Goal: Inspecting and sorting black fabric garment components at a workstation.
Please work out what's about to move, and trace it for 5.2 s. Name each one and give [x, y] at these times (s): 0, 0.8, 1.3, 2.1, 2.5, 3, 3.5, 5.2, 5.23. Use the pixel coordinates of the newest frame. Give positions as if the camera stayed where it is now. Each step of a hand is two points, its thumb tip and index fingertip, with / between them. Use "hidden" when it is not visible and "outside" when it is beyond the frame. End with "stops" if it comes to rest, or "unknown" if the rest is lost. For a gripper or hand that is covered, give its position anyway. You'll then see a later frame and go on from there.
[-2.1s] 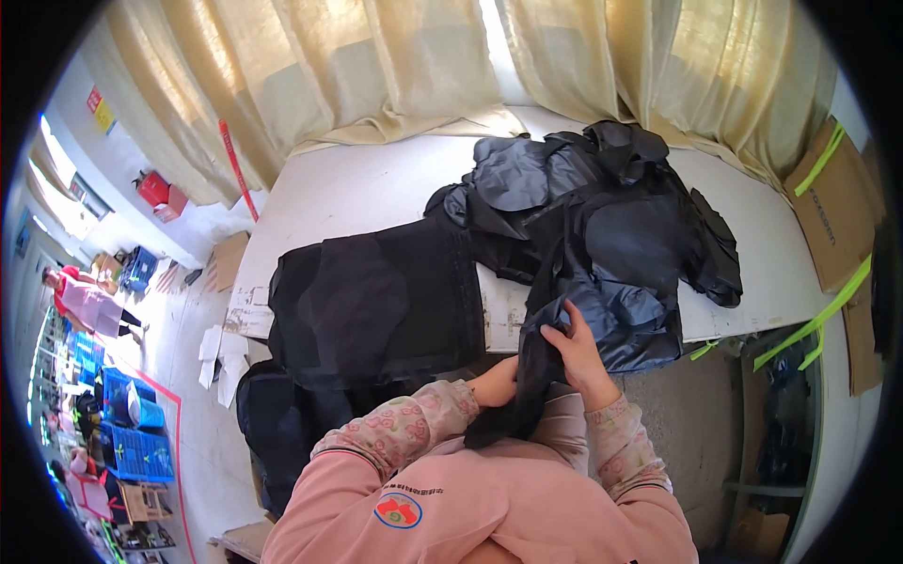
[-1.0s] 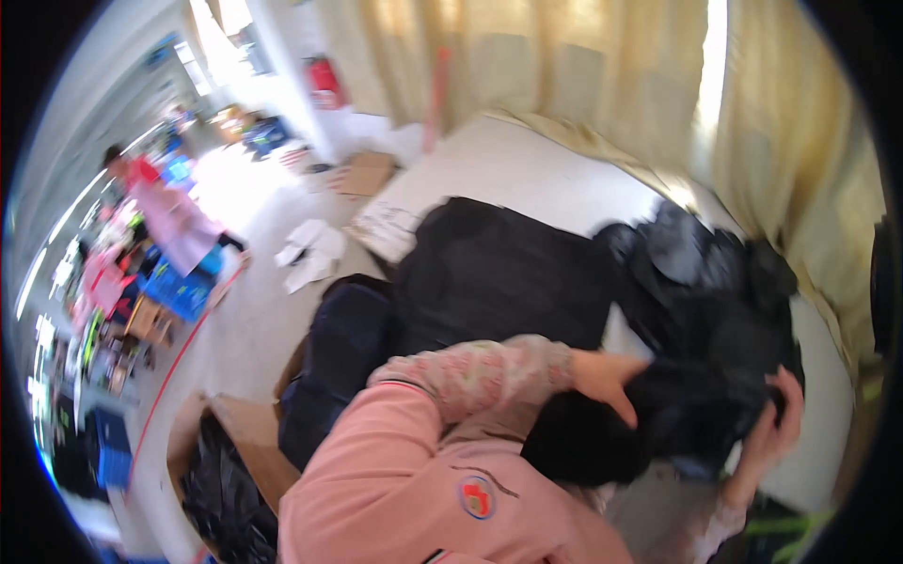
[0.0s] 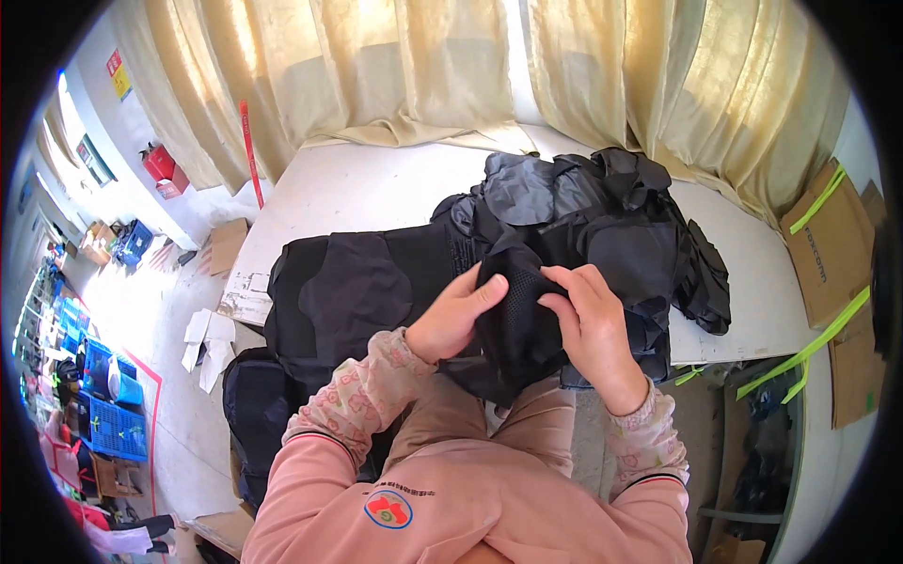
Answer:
black mesh fabric panel: [516, 321] [531, 350] [579, 250] [466, 287] [517, 277] [356, 271] [329, 294] [355, 299] [355, 299]
black mesh fabric panel: [629, 264] [629, 264] [629, 264] [629, 264] [629, 264] [629, 264] [629, 264] [625, 338] [630, 336]
left hand: [501, 280]/[523, 272] [495, 316]/[504, 294] [495, 392]/[482, 331] [401, 293]/[440, 286] [348, 278]/[374, 269] [402, 298]/[416, 294] [242, 279]/[237, 279] [499, 428]/[532, 388] [500, 420]/[528, 367]
right hand: [548, 302]/[553, 275] [558, 334]/[571, 317] [640, 197]/[640, 202] [566, 266]/[574, 258] [662, 235]/[647, 230] [289, 130]/[319, 128] [431, 281]/[438, 258] [606, 345]/[604, 338] [605, 342]/[606, 339]

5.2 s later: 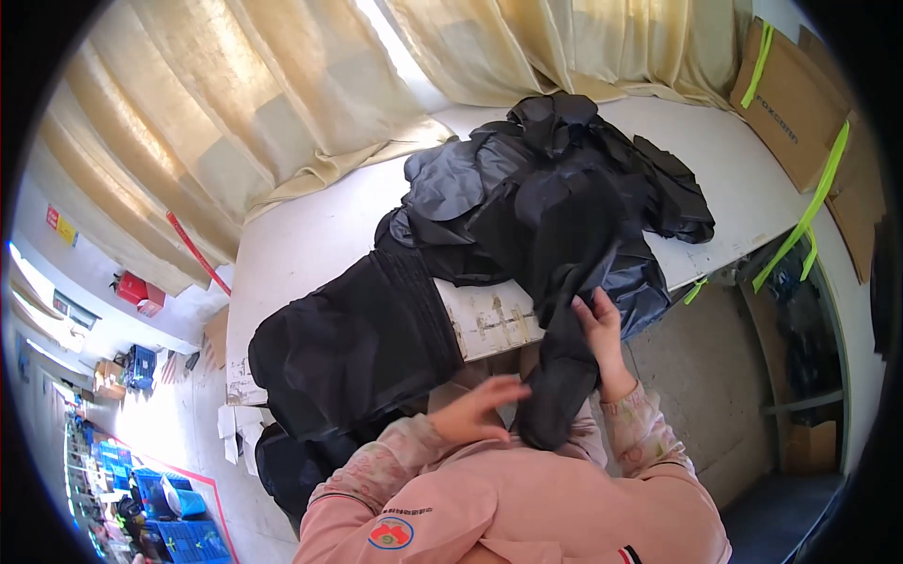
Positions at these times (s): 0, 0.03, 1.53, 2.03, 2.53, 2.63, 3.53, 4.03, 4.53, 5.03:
black mesh fabric panel: [571, 303] [571, 302] [403, 388] [382, 385] [376, 372] [364, 379] [402, 242] [403, 275] [424, 349] [414, 263]
left hand: [498, 426]/[516, 376] [490, 421]/[501, 359] [460, 354]/[472, 310] [378, 309]/[398, 297] [376, 292]/[380, 270] [385, 325]/[374, 269] [451, 402]/[451, 357] [445, 324]/[475, 317] [308, 341]/[339, 326] [399, 267]/[366, 201]
right hand: [577, 305]/[573, 298] [573, 303]/[572, 300] [458, 335]/[450, 293] [498, 299]/[488, 285] [500, 298]/[480, 289] [496, 294]/[475, 287] [500, 92]/[492, 86] [472, 157]/[461, 161] [562, 231]/[566, 221] [478, 220]/[457, 188]

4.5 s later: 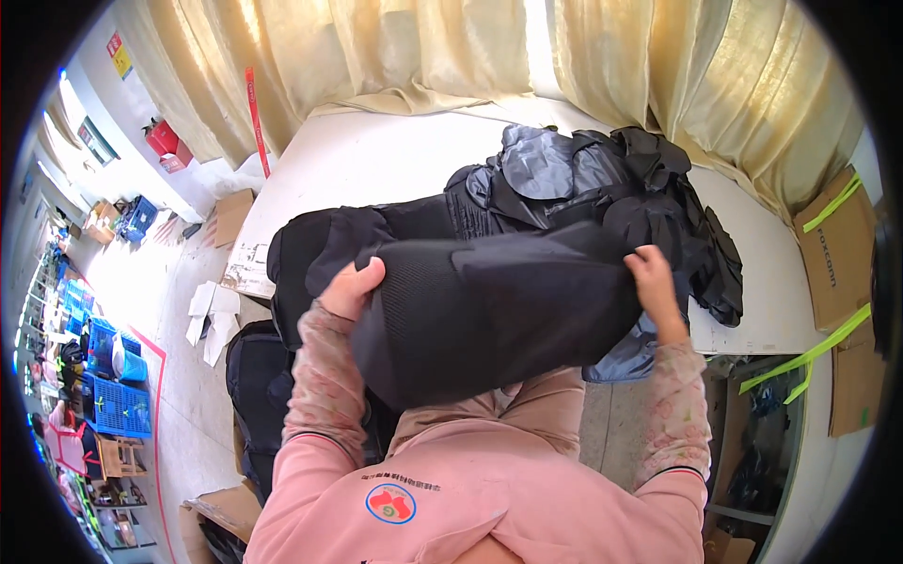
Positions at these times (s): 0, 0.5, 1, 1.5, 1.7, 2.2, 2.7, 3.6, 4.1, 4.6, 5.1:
black mesh fabric panel: [494, 310] [581, 227] [598, 228] [630, 189] [622, 206] [445, 218] [392, 248] [366, 273] stops
black mesh fabric panel: [652, 233] [652, 233] [652, 233] [652, 233] [652, 233] [652, 233] [652, 233] [652, 233] [653, 273] [601, 330] [538, 258]
left hand: [371, 253]/[408, 252] [535, 223]/[549, 148] [609, 144]/[610, 93] [647, 79]/[626, 38] [604, 30]/[592, 2] [476, 320]/[500, 324] [272, 278]/[268, 267] [506, 369]/[512, 360] [519, 409]/[520, 406] [534, 413]/[531, 410] [540, 394]/[540, 333]
right hand: [633, 258]/[639, 251] [623, 218]/[624, 182] [663, 198]/[674, 160] [752, 197]/[764, 162] [696, 165]/[691, 122] [398, 31]/[393, 30] [462, 216]/[470, 186] [617, 318]/[631, 291] [611, 325]/[623, 288] [626, 339]/[631, 331] [633, 221]/[624, 230]

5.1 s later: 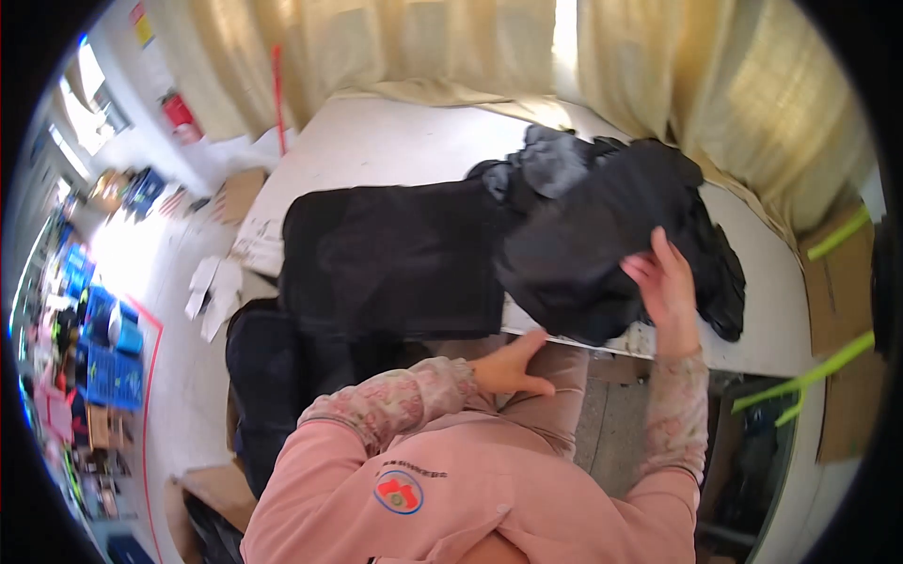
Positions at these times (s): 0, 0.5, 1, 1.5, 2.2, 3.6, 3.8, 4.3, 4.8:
black mesh fabric panel: [600, 247] [574, 250] [562, 346] [567, 296] [611, 290] [602, 348] [632, 312] [644, 287] [596, 292]
left hand: [551, 392]/[557, 333] [503, 297]/[515, 236] [614, 296]/[627, 252] [531, 284]/[535, 266] [540, 336]/[554, 271] [534, 304]/[562, 285] [515, 245]/[541, 232] [517, 221]/[560, 221] [505, 217]/[517, 198]
right hand: [661, 235]/[651, 243] [658, 243]/[645, 263] [620, 279]/[615, 243] [572, 332]/[608, 277] [632, 310]/[628, 295] [625, 319]/[630, 298] [671, 294]/[679, 268] [596, 314]/[611, 283] [630, 283]/[632, 263]

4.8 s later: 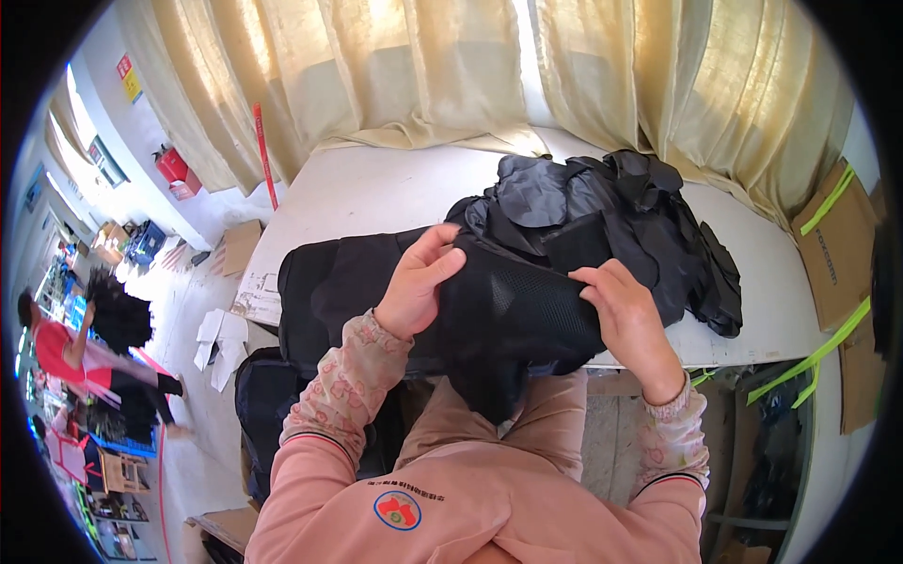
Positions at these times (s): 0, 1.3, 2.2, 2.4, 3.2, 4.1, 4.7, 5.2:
black mesh fabric panel: [511, 317] [610, 259] [579, 273] [556, 312] [560, 278] [422, 256] [455, 208] [480, 223]
left hand: [455, 255]/[465, 235] [517, 341]/[541, 330] [555, 333]/[578, 324] [510, 298]/[527, 293] [415, 252]/[427, 250] [496, 334]/[510, 351] [446, 283]/[424, 270] [470, 344]/[489, 351]
right hand: [587, 297]/[584, 277] [685, 221]/[675, 210] [662, 236]/[656, 219] [598, 277]/[595, 262] unknown

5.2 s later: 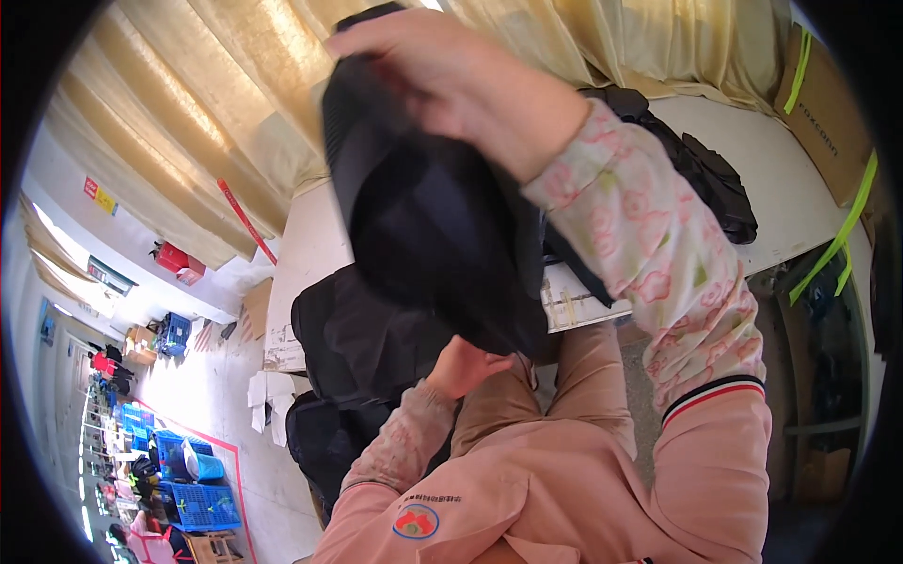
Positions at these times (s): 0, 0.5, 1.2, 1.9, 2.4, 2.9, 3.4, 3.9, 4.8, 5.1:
black mesh fabric panel: [430, 219] [413, 214] [389, 321] [374, 319] stops
black mesh fabric panel: [581, 268] [581, 268] [581, 268] [582, 228] [546, 264] [486, 355] [451, 382] [517, 362] [397, 313] [354, 306]
left hand: [479, 333]/[500, 334] [384, 320]/[406, 311] [308, 353]/[280, 343] [552, 311]/[569, 320] [539, 269]/[541, 253] [561, 299]/[502, 205] [509, 262]/[510, 230] [563, 336]/[568, 306] [507, 272]/[521, 245] [439, 259]/[456, 241]
right hand: [330, 48]/[342, 55] [295, 12]/[297, 57] [489, 264]/[494, 241] [623, 231]/[623, 217] [574, 343]/[565, 334] [637, 212]/[622, 190] [592, 262]/[590, 236] [644, 210]/[645, 182] [525, 259]/[522, 227] [566, 238]/[565, 220]

